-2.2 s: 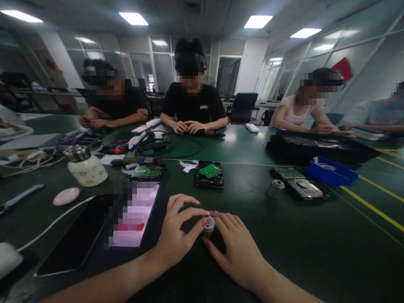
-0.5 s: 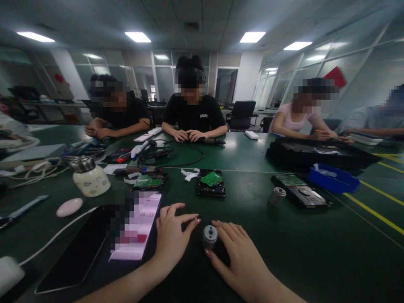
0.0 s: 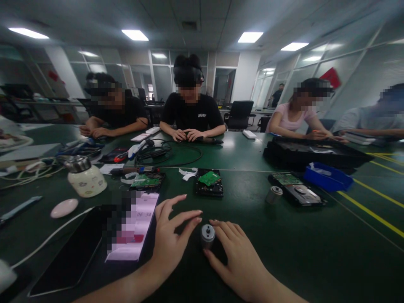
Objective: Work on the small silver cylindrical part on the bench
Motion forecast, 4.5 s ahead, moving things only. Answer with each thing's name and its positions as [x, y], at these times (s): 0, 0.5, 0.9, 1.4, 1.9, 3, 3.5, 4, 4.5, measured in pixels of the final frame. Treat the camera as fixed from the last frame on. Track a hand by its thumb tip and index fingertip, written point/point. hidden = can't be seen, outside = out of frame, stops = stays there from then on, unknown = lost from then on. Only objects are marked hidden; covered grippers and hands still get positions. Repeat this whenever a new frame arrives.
left hand: [194, 216]/[200, 212] [206, 229]/[215, 222] [205, 229]/[205, 227] [203, 223]/[210, 221] [195, 218]/[198, 214] [209, 230]/[217, 227] [211, 235]/[217, 229] [211, 230]/[215, 230] [199, 217]/[201, 219]

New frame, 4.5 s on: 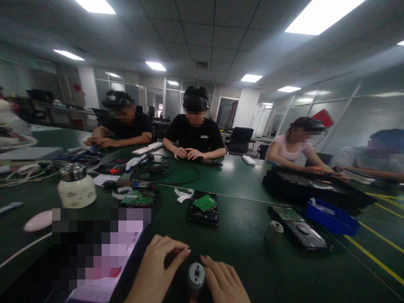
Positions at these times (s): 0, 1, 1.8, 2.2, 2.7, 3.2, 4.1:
left hand: [188, 251]/[189, 254] [194, 270]/[204, 266] [195, 283]/[200, 274] [193, 286]/[210, 274] [180, 267]/[191, 247] [185, 285]/[206, 267] [189, 288]/[210, 275]
right hand: [193, 296]/[196, 272] outside/[193, 270] outside/[192, 274] [195, 302]/[192, 272] outside/[193, 273] outside/[192, 275] [200, 300]/[194, 268]

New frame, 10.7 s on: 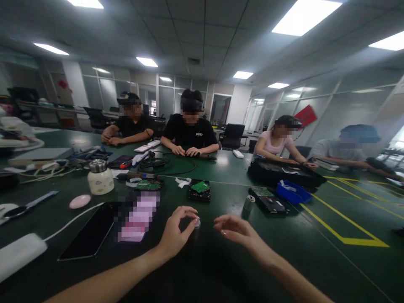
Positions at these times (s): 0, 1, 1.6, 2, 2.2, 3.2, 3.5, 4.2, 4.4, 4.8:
left hand: [195, 221]/[197, 215] [197, 222]/[199, 222] [188, 213]/[190, 220] [197, 216]/[200, 214] [199, 218]/[202, 216] [195, 221]/[199, 209] [199, 223]/[207, 218] [188, 218]/[192, 217] [189, 214]/[192, 214] [196, 217]/[198, 216]

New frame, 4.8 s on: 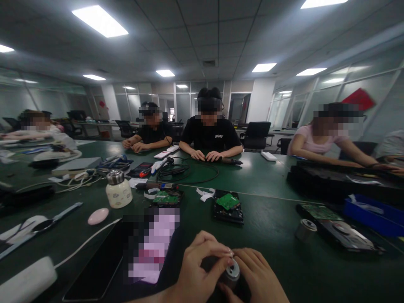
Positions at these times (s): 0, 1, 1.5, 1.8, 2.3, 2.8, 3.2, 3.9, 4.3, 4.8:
left hand: [228, 257]/[232, 256] [232, 269]/[239, 256] [210, 240]/[211, 240] [211, 239]/[211, 240] [227, 264]/[236, 261] [227, 280]/[228, 241] [225, 284]/[228, 243] [227, 286]/[229, 245] [231, 287]/[234, 258] [229, 283]/[235, 265]
right hand: [229, 282]/[222, 262] [227, 289]/[221, 263] [223, 288]/[223, 264] [224, 290]/[224, 266] [226, 286]/[222, 262] [248, 294]/[228, 261] [239, 286]/[222, 267] [242, 278]/[232, 252] [249, 262]/[236, 245] [238, 264]/[229, 257]

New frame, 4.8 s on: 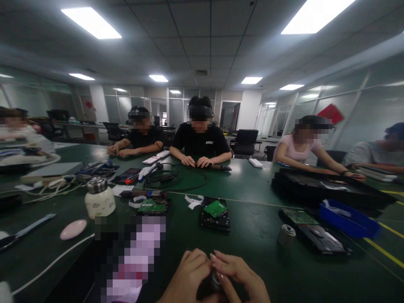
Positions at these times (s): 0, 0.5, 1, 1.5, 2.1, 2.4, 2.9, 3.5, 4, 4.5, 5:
small silver cylindrical motor: [216, 279] [216, 279] [217, 276] [216, 278] [211, 269] [215, 273] stops
left hand: [213, 295]/[220, 275] [213, 296]/[219, 280] [220, 296]/[221, 270] [218, 295]/[218, 279] [212, 283]/[218, 257] [218, 290]/[222, 259] [217, 289]/[222, 276] [216, 289]/[222, 272] [216, 288]/[221, 273] [220, 291]/[223, 269] [220, 293]/[223, 268]
right hand: [221, 273]/[211, 267] [221, 277]/[212, 272] [222, 276]/[213, 258] [218, 275]/[210, 264] [231, 260]/[226, 251] [230, 255]/[225, 249] [220, 266]/[214, 264] [220, 268]/[214, 270] [220, 271]/[211, 265] [222, 277]/[214, 266] [230, 268]/[226, 278]

